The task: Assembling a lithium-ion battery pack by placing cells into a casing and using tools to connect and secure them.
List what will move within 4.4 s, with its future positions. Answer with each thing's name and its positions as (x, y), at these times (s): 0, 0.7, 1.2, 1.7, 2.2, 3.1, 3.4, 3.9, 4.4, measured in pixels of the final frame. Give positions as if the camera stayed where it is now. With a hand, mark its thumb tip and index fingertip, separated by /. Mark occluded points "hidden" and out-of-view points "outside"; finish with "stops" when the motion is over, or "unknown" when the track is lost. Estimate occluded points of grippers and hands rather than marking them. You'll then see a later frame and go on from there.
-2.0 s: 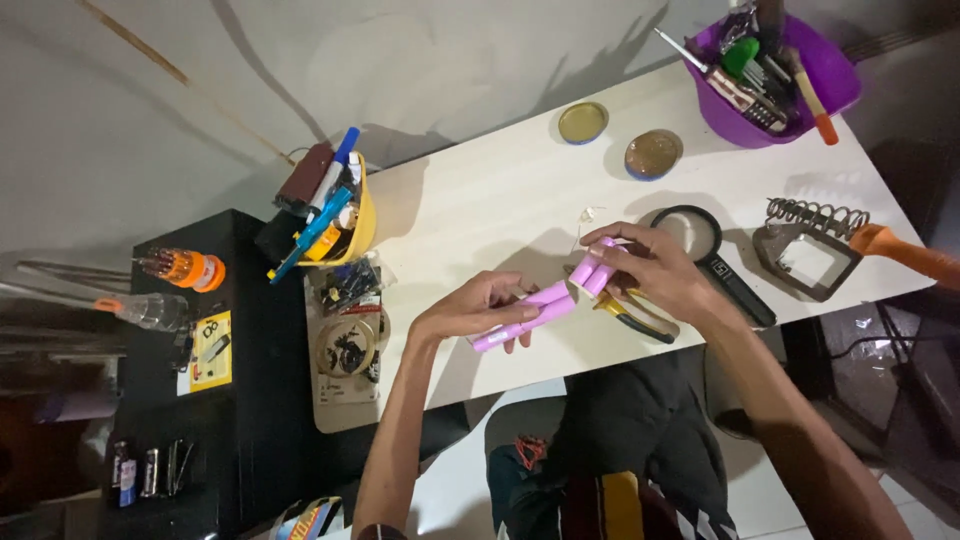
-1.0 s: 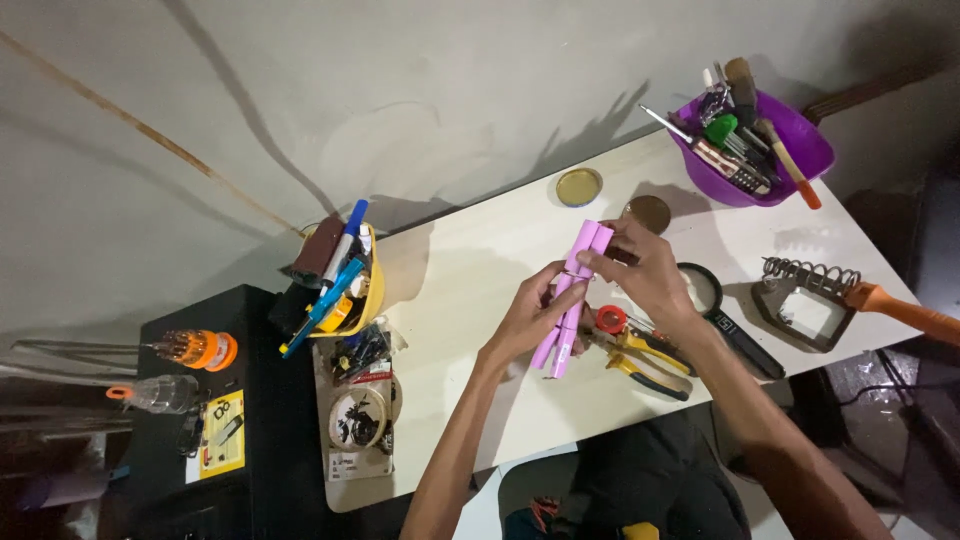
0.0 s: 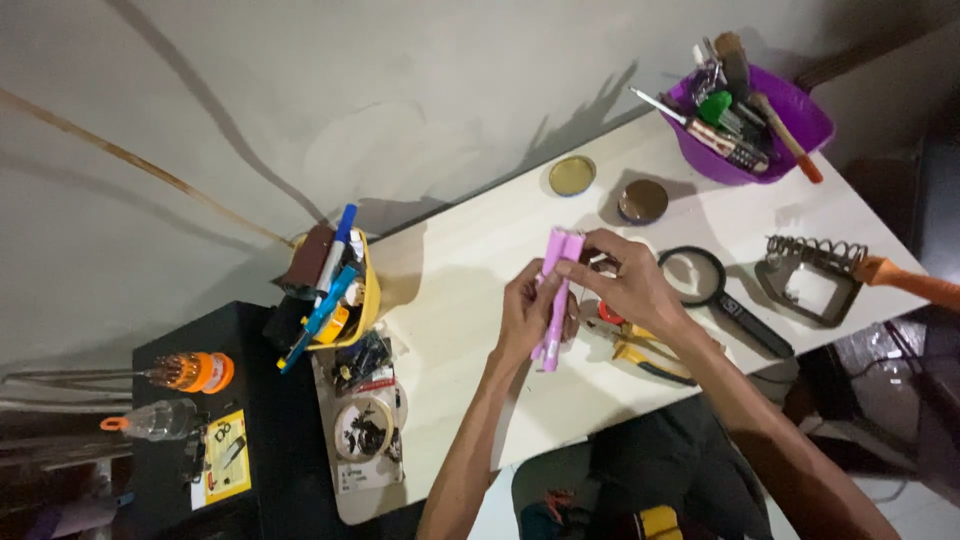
pink battery cell pack: (557, 297) (504, 273) (496, 277) (492, 277) (493, 279) (489, 279) (487, 274) (513, 237) (508, 240)
left hand: (558, 266)/(569, 268) (487, 246)/(506, 247) (473, 250)/(494, 248) (468, 251)/(492, 249) (474, 252)/(496, 251) (468, 252)/(490, 250) (467, 247)/(489, 246) (493, 214)/(516, 209) (492, 219)/(509, 212)
right hand: (561, 267)/(568, 246) (536, 334)/(541, 313) (519, 354)/(537, 304) (525, 354)/(527, 334) (525, 349)/(528, 318) (534, 347)/(526, 320) (565, 362)/(556, 341) (648, 368)/(658, 341) (664, 341)/(660, 324)

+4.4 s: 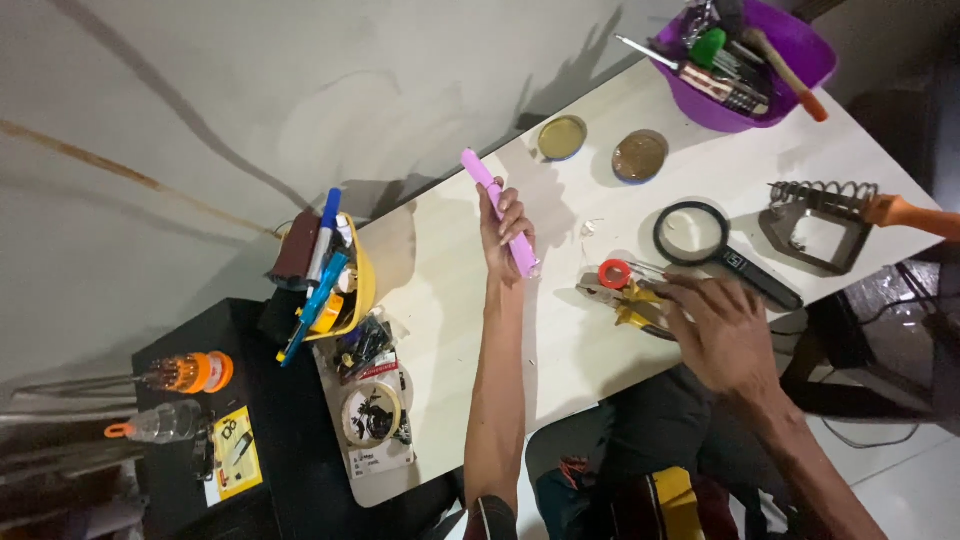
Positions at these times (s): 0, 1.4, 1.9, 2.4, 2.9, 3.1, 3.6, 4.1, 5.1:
pink battery cell pack: (499, 213) (535, 193) (538, 187) (545, 188) (546, 190) (550, 191) (553, 192) (538, 186) (544, 185)
small screwdriver with amber handle: (663, 274) (626, 272) (626, 269) (637, 265) (642, 262) (640, 263) (637, 262) (633, 263) (624, 266)
left hand: (481, 192)/(498, 183) (513, 167)/(531, 167) (512, 163)/(532, 160) (518, 162)/(537, 161) (522, 165)/(540, 163) (528, 165)/(544, 166) (532, 167)/(549, 168) (509, 165)/(530, 164) (518, 160)/(538, 158)
right hand: (666, 303)/(662, 285) (624, 281)/(611, 264) (616, 269)/(606, 254) (615, 260)/(610, 248) (614, 252)/(608, 237) (614, 255)/(603, 236) (616, 259)/(600, 237) (615, 256)/(598, 237) (611, 254)/(591, 264)

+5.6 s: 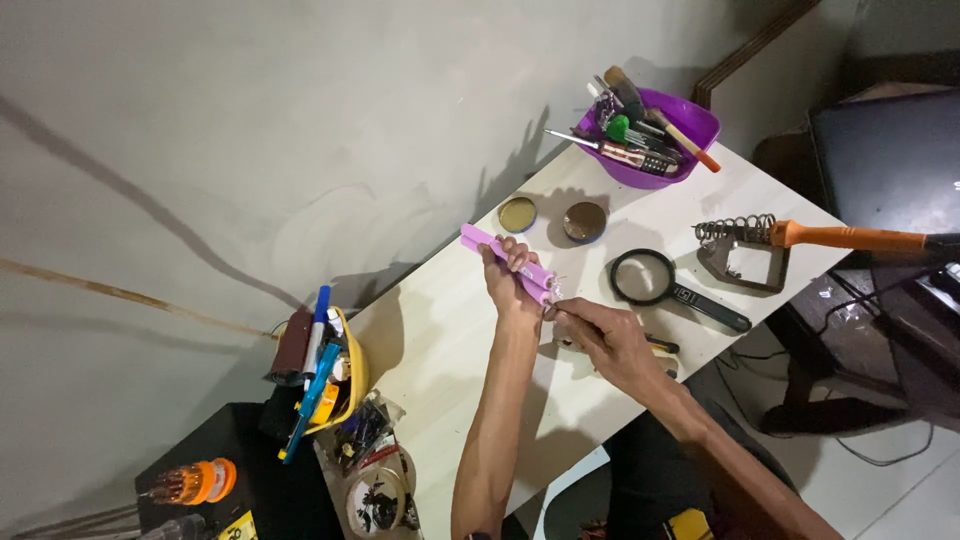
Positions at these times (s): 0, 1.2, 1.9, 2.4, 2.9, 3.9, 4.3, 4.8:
pink battery cell pack: (509, 262) (513, 260) (515, 262) (513, 259) (513, 260) (527, 266) (524, 272) (528, 274)
small screwdriver with amber handle: (579, 322) (586, 323) (605, 325) (614, 309) (611, 307) (626, 325) (626, 339) (637, 337)
left hand: (483, 245)/(499, 242) (489, 240)/(507, 245) (487, 240)/(508, 243) (477, 237)/(507, 246) (474, 238)/(505, 239) (481, 238)/(506, 224) (481, 252)/(515, 251) (481, 248)/(512, 241)
right hand: (561, 314)/(549, 318) (566, 308)/(557, 329) (574, 320)/(570, 322) (576, 311)/(577, 313) (574, 315)/(581, 318) (591, 317)/(583, 290) (586, 331)/(588, 302) (598, 325)/(593, 300)

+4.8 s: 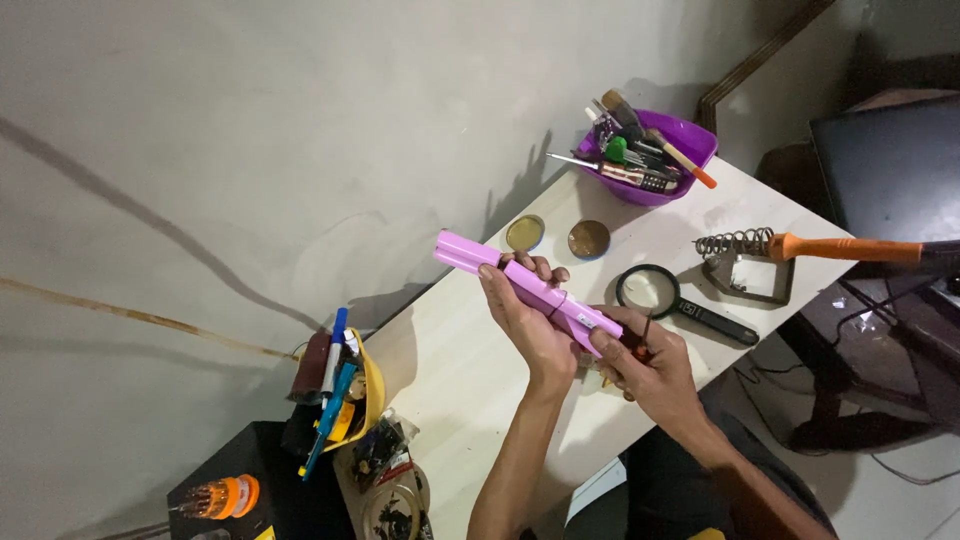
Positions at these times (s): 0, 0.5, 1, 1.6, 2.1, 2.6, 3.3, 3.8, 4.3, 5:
pink battery cell pack: (528, 289) (519, 295) (521, 294) (469, 287) (431, 287) (430, 288) (438, 272) (457, 276) (473, 285) (489, 282)
black magnifying glass: (678, 305) (678, 305) (678, 305) (678, 305) (678, 305) (678, 305) (678, 305) (690, 317) (601, 335) (571, 357)
small screwdriver with amber handle: (639, 348) (625, 358) (632, 350) (586, 373) (561, 385) (576, 395) stops
left hand: (481, 266)/(511, 258) (469, 272)/(499, 261) (471, 274)/(499, 268) (422, 278)/(448, 271) (383, 287)/(411, 278) (381, 289)/(410, 278) (415, 246)/(435, 249) (451, 243)/(470, 251) (472, 253)/(490, 264) (487, 252)/(511, 261)
right hand: (598, 337)/(593, 313) (583, 351)/(585, 313) (602, 334)/(594, 302) (586, 362)/(565, 349) (575, 396)/(550, 386) (598, 380)/(582, 356) (705, 354)/(707, 318) (720, 363)/(717, 332) (618, 374)/(621, 339) (585, 393)/(586, 359)

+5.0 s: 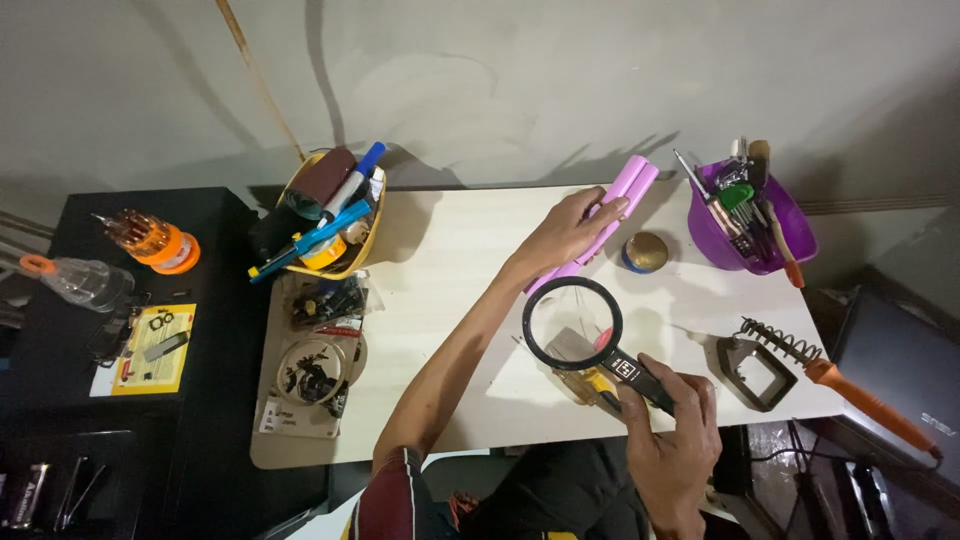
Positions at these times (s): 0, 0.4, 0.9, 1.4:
pink battery cell pack: (591, 228) (592, 228) (597, 224) (604, 208)
left hand: (625, 201)/(620, 224) (628, 199)/(618, 225) (629, 200)/(627, 215) (620, 182)/(624, 199)

